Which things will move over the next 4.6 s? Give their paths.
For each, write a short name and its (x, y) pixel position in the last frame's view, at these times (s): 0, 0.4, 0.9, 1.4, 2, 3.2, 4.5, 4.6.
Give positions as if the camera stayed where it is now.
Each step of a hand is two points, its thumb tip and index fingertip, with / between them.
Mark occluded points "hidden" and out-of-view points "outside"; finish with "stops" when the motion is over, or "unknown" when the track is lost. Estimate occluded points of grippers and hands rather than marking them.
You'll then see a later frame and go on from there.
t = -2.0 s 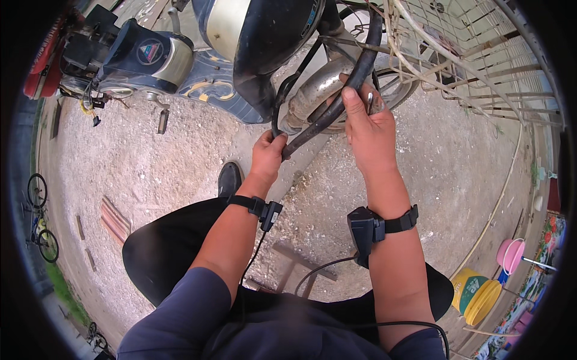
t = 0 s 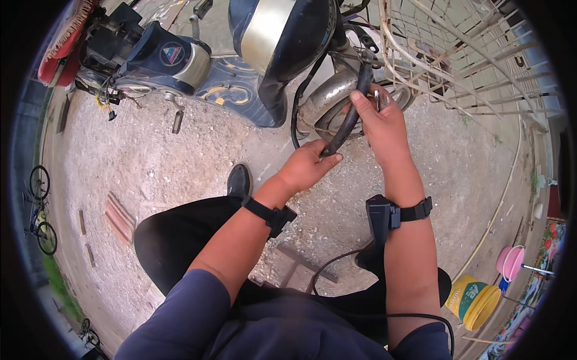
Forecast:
black tubular metal guard frame: (345, 129) (348, 129) (343, 135) (323, 126) (310, 120) (323, 105) (331, 114) (332, 114)
small silver socket wrench: (377, 99) (380, 88) (372, 110) (355, 89) (351, 73) (382, 100) (361, 82) (362, 80)
left hand: (340, 158)/(329, 157) (331, 155)/(327, 148) (318, 157)/(319, 146) (310, 156)/(309, 149) (297, 157)/(293, 152) (314, 144)/(300, 127) (325, 162)/(309, 148) (325, 161)/(308, 148)
right hand: (355, 91)/(354, 95) (357, 83)/(355, 89) (347, 110)/(351, 106) (328, 85)/(332, 88) (324, 64)/(325, 71) (364, 86)/(359, 81) (334, 74)/(333, 79) (335, 72)/(334, 77)

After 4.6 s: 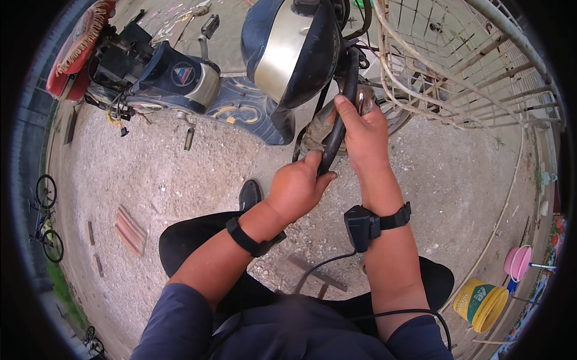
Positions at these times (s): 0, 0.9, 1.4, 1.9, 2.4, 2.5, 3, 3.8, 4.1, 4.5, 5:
black tubular metal guard frame: (336, 134) (352, 140) (349, 142) (354, 148) (351, 149) (350, 148) (348, 151) (335, 141) (322, 161) (327, 177) (346, 181)
small silver socket wrench: (362, 102) (380, 99) (376, 104) (383, 114) (379, 120) (379, 112) (380, 97) (361, 117) (369, 105) (378, 101) (381, 145)
left hand: (331, 176)/(316, 166) (345, 179)/(331, 162) (341, 182)/(328, 163) (345, 187)/(331, 172) (342, 188)/(329, 174) (342, 186)/(330, 168) (333, 187)/(324, 185) (335, 157)/(325, 162) (310, 171)/(307, 163) (308, 189)/(306, 175) (331, 185)/(318, 173)
right hand: (338, 96)/(337, 100) (360, 91)/(352, 85) (357, 96)/(350, 91) (362, 110)/(357, 99) (359, 114)/(353, 100) (360, 106)/(352, 95) (362, 90)/(354, 90) (342, 113)/(339, 116) (350, 97)/(345, 106) (358, 92)/(354, 98) (359, 138)/(361, 122)

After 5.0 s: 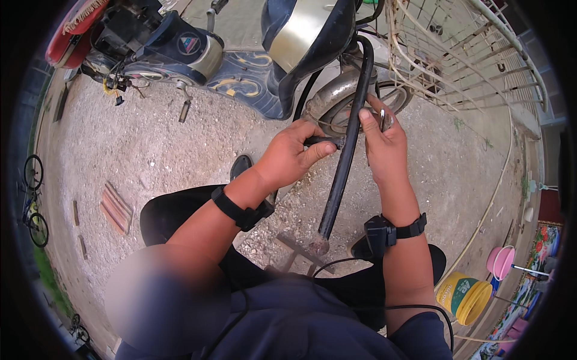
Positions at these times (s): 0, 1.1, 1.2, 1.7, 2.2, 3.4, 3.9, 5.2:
black tubular metal guard frame: (348, 149) (353, 68) (350, 64) (347, 57) (341, 60) (332, 112) (321, 143) (332, 149)
small silver socket wrench: (382, 119) (427, 111) (430, 104) (440, 90) (425, 98) (365, 232) (297, 233) (382, 100)
left hand: (335, 151)/(321, 141) (309, 108)/(308, 109) (301, 118)/(302, 119) (293, 118)/(297, 120) (295, 124)/(295, 127) (279, 153)/(274, 145) (311, 147)/(300, 147) (302, 164)/(300, 163)
right hand: (364, 109)/(364, 97) (405, 90)/(407, 65) (409, 84)/(406, 63) (413, 65)/(419, 49) (401, 81)/(412, 63) (318, 229)/(327, 206) (284, 237)/(284, 224) (362, 88)/(357, 99)

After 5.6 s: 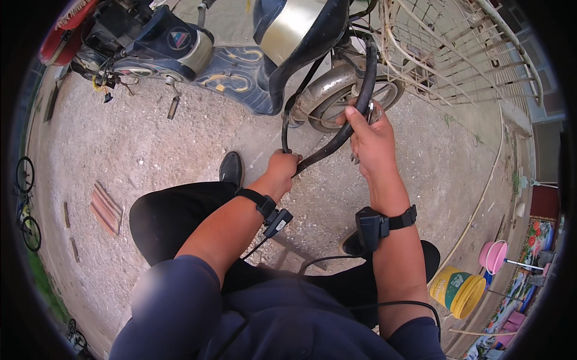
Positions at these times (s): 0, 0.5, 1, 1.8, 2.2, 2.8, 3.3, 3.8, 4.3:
black tubular metal guard frame: (329, 147) (323, 140) (312, 131) (289, 118) (303, 144) (317, 155) (331, 151) (335, 138) (337, 135)
small silver socket wrench: (371, 111) (359, 110) (345, 100) (329, 85) (337, 122) (352, 135) (376, 124) (382, 99) (382, 94)
left hand: (296, 156)/(295, 154) (290, 141)/(292, 140) (287, 137)/(290, 136) (278, 136)/(280, 138) (280, 144)/(282, 144) (282, 144)/(283, 144) (286, 144)/(287, 144) (297, 136)/(298, 137) (299, 134)/(300, 134)
right hand: (350, 106)/(349, 103) (334, 106)/(339, 103) (318, 99)/(324, 96) (303, 82)/(307, 80) (309, 117)/(314, 111) (327, 133)/(332, 126) (355, 122)/(356, 119) (365, 99)/(362, 94) (363, 95)/(361, 90)

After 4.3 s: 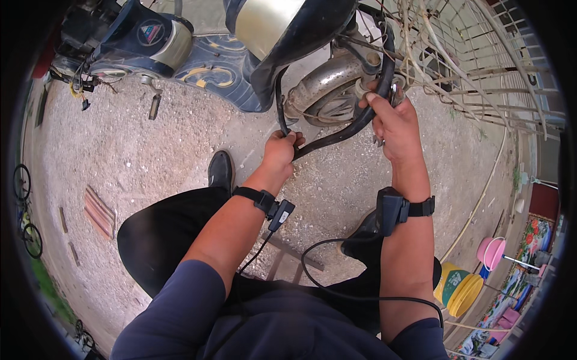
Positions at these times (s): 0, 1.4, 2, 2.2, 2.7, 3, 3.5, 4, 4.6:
black tubular metal guard frame: (337, 137) (340, 147) (342, 170) (340, 184) (333, 177) (333, 176) (338, 174) (342, 177) (356, 169)
small silver socket wrench: (394, 94) (390, 107) (398, 125) (394, 137) (420, 112) (418, 109) (423, 109) (426, 110) (427, 120)
left hand: (293, 132)/(294, 131) (295, 143)/(295, 142) (314, 168)/(312, 168) (325, 175)/(323, 175) (352, 183)/(352, 183) (354, 183)/(355, 189) (284, 144)/(266, 143) (288, 144)/(286, 146) (305, 154)/(301, 153)
right hand: (371, 94)/(368, 87) (367, 108)/(368, 99) (372, 119)/(384, 102) (376, 130)/(392, 115) (402, 109)/(405, 93) (401, 108)/(401, 89) (403, 109)/(404, 89) (409, 105)/(418, 93) (416, 113)/(420, 115)

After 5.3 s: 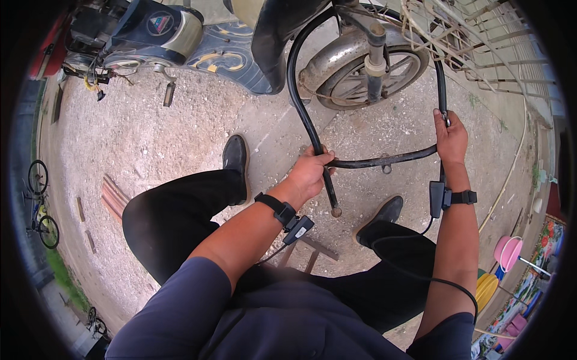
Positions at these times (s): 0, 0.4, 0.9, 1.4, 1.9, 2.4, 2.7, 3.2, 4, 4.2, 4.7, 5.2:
black tubular metal guard frame: (382, 160) (379, 156) (377, 151) (375, 162) (372, 166) (371, 180) (382, 182) (386, 189) (341, 230) (323, 240) (295, 208) (301, 207)
small silver socket wrench: (447, 121) (443, 118) (434, 106) (445, 126) (440, 129) (430, 139) (442, 138) (443, 147) (459, 210) (420, 263) (341, 265) (350, 257)
left hand: (332, 153)/(327, 150) (306, 97)/(304, 95) (309, 99)/(305, 95) (305, 99)/(303, 97) (303, 109)/(300, 103) (309, 133)/(302, 126) (320, 135)/(315, 129) (331, 153)/(326, 147) (275, 135)/(274, 127) (271, 118)/(272, 113) (289, 106)/(283, 96) (293, 116)/(276, 93)
right hand: (436, 114)/(440, 118) (434, 110)/(439, 116) (429, 103)/(438, 109) (432, 123)/(440, 128) (426, 129)/(432, 130) (422, 141)/(427, 138) (430, 140)/(436, 137) (434, 148)/(438, 147) (441, 205)/(442, 196) (397, 265)/(399, 251) (322, 277)/(328, 262) (325, 275)/(323, 257)

